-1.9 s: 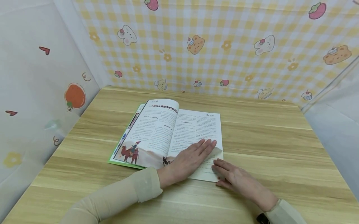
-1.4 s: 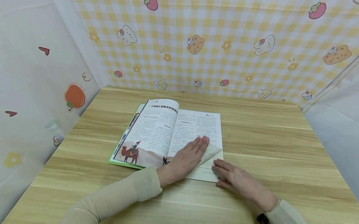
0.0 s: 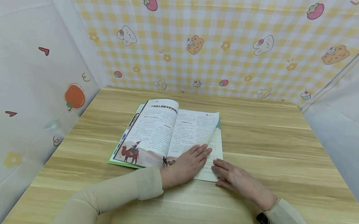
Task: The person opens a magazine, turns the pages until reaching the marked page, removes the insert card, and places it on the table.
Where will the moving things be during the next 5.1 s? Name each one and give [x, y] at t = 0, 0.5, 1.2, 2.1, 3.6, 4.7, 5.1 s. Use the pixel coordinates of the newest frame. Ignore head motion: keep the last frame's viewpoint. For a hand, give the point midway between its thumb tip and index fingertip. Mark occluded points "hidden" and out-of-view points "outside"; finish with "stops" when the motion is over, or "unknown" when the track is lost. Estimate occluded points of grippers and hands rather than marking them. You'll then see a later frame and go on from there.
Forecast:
left hand: [202, 162] [198, 162] [189, 162] [161, 155] [152, 154] unknown

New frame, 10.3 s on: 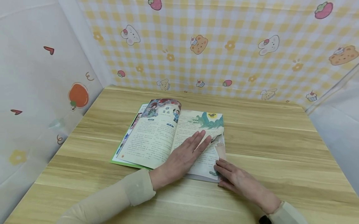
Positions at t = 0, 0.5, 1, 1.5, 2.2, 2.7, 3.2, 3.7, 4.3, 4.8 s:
left hand: [200, 147] [197, 146] [193, 149] [194, 157] [186, 153] [173, 152] [158, 152] stops

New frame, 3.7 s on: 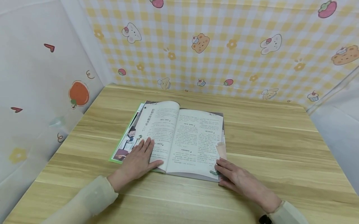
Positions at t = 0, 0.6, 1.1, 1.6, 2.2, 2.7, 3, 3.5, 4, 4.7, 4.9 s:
left hand: [155, 153] [156, 153] [157, 153] [156, 153] [156, 152] [157, 152] [159, 151] [162, 150] unknown

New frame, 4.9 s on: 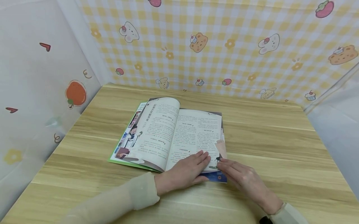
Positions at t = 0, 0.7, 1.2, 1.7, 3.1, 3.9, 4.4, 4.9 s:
left hand: [208, 170] [212, 169] [213, 167] [212, 164] [211, 163] [208, 163] [195, 141] [191, 136]
right hand: [219, 171] [219, 171] [221, 170] [221, 178] [214, 177] stops

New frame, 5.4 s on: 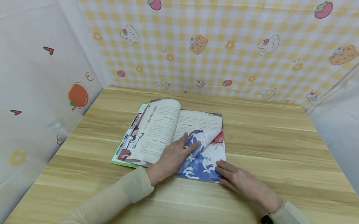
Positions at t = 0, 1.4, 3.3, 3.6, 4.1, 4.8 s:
left hand: [191, 149] [184, 151] [160, 151] [160, 151] [160, 151] [163, 150]

